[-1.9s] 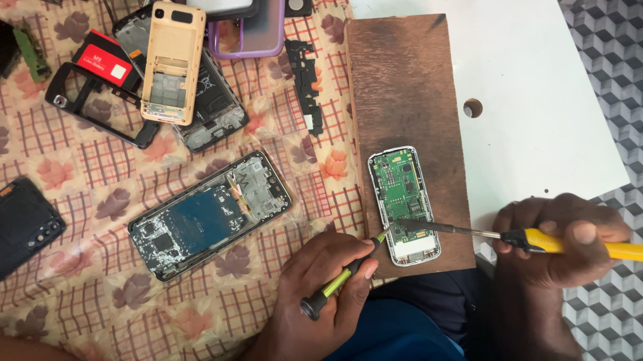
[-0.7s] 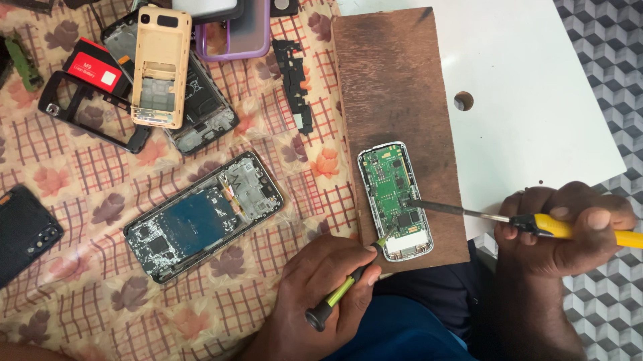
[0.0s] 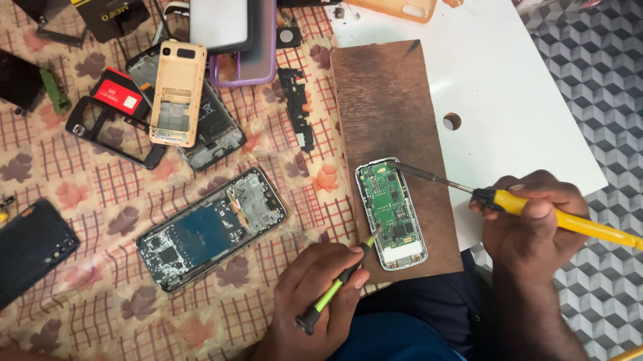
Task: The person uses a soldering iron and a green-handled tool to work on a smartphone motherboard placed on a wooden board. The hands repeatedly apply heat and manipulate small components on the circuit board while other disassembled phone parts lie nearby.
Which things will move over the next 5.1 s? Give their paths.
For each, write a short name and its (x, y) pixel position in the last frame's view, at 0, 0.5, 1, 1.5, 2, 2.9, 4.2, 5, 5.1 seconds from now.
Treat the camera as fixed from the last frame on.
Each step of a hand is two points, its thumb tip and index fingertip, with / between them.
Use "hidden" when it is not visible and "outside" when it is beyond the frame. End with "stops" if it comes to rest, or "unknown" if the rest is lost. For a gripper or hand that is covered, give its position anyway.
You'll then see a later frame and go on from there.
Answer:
yellow-handled soldering iron: (501, 200) (499, 212) (491, 216) (489, 215) (485, 217) (496, 219) stops
green and black precision screwdriver: (340, 282) (343, 259) (356, 249) (356, 248) (359, 247) (360, 255) stops
left hand: (364, 273)/(353, 251) (361, 260)/(351, 233) (367, 252)/(362, 216) (368, 253)/(364, 216) (369, 252)/(366, 216) (375, 260)/(368, 222) stops
right hand: (542, 204)/(521, 199) (540, 220)/(517, 211) (533, 222)/(505, 216) (532, 222)/(502, 215) (524, 223)/(502, 218) (537, 222)/(522, 216) (529, 215)/(516, 214) (533, 222)/(520, 215) (534, 223)/(517, 217)

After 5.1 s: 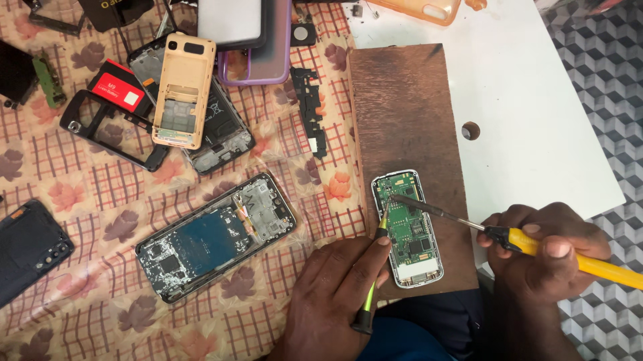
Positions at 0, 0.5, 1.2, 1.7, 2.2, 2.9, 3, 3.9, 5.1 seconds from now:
right hand: (558, 245)/(539, 237) (569, 242)/(540, 237) (566, 239)/(543, 239) (567, 235)/(536, 241) (575, 241)/(542, 239) (569, 247)/(546, 238) (569, 247)/(548, 237) (563, 248)/(545, 242) (564, 251)/(538, 244)

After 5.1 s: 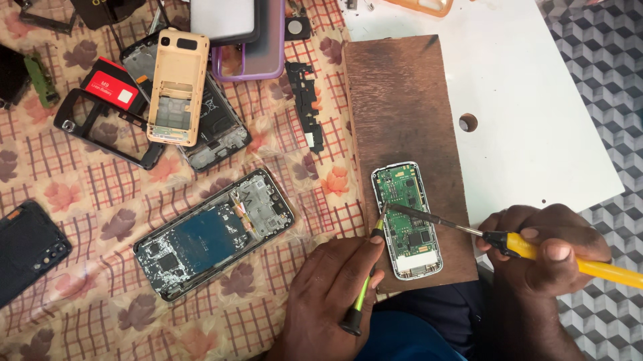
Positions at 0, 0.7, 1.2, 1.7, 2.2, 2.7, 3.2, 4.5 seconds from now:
yellow-handled soldering iron: (513, 242) (514, 243) (514, 246) (514, 244) (514, 242) (514, 242) (511, 243) (524, 233)
right hand: (559, 242)/(533, 236) (561, 239)/(533, 236) (557, 248)/(530, 237) (562, 249)/(534, 238) (565, 244)/(536, 234) (564, 245)/(536, 234) (560, 244)/(533, 236) (569, 233)/(548, 232)

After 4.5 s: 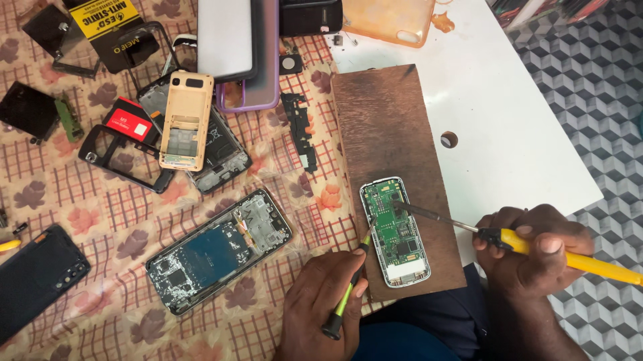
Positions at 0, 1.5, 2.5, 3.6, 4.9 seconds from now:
green and black precision screwdriver: (353, 281) (384, 259) (382, 263) (379, 265) (386, 267)
left hand: (362, 282)/(357, 255) (386, 267)/(392, 236) (385, 273)/(391, 239) (387, 269)/(386, 238) (373, 285)/(395, 246)

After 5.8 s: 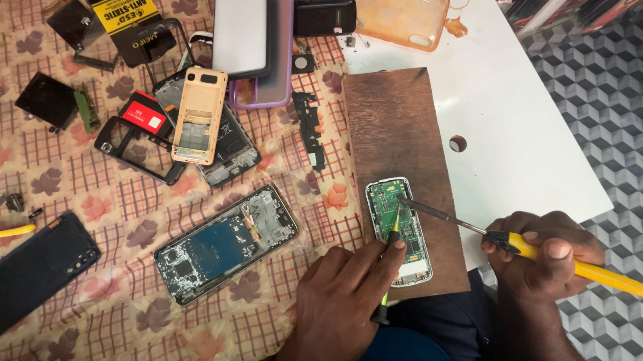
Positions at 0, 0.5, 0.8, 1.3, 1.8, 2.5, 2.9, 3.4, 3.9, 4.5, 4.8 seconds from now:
yellow-handled soldering iron: (515, 242) (519, 241) (519, 246) (520, 246) (524, 247) (522, 247) (523, 249) (523, 249) (527, 249) (530, 243) (529, 241)
green and black precision screwdriver: (389, 266) (384, 267) (386, 274) (383, 274) (381, 278) (380, 273) (379, 275) (378, 274) (374, 272) (360, 266) (362, 263)
left hand: (375, 281)/(398, 243) (389, 276)/(394, 243) (394, 286)/(396, 253) (391, 282)/(391, 249) (393, 285)/(390, 252) (388, 280)/(389, 248) (388, 280)/(388, 247) (386, 276)/(386, 246) (383, 275)/(385, 246) (374, 266)/(372, 239) (373, 265)/(374, 239)
right hand: (557, 240)/(532, 240) (564, 240)/(539, 237) (564, 249)/(543, 240) (569, 247)/(538, 246) (576, 252)/(546, 244) (574, 246)/(544, 242) (577, 250)/(546, 246) (580, 252)/(546, 248) (582, 248)/(547, 245) (590, 245)/(554, 240) (591, 240)/(558, 236)

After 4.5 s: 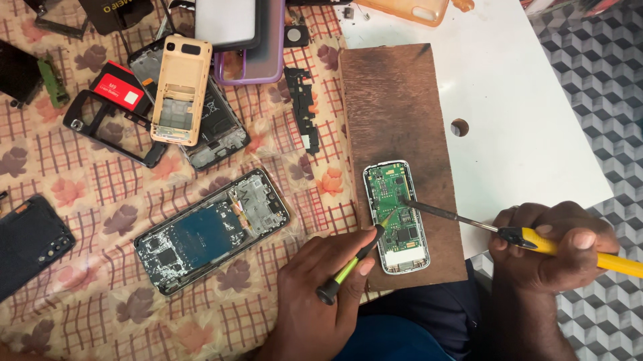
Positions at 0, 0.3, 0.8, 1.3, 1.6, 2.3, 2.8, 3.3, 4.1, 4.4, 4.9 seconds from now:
right hand: (590, 240)/(553, 234) (591, 235)/(557, 231) (587, 210)/(543, 229) (588, 236)/(576, 225) (597, 238)/(573, 226) (588, 215)/(557, 232) (593, 221)/(561, 231) (595, 227)/(561, 230) (598, 234)/(560, 231) (601, 236)/(569, 231) (600, 236)/(556, 233)

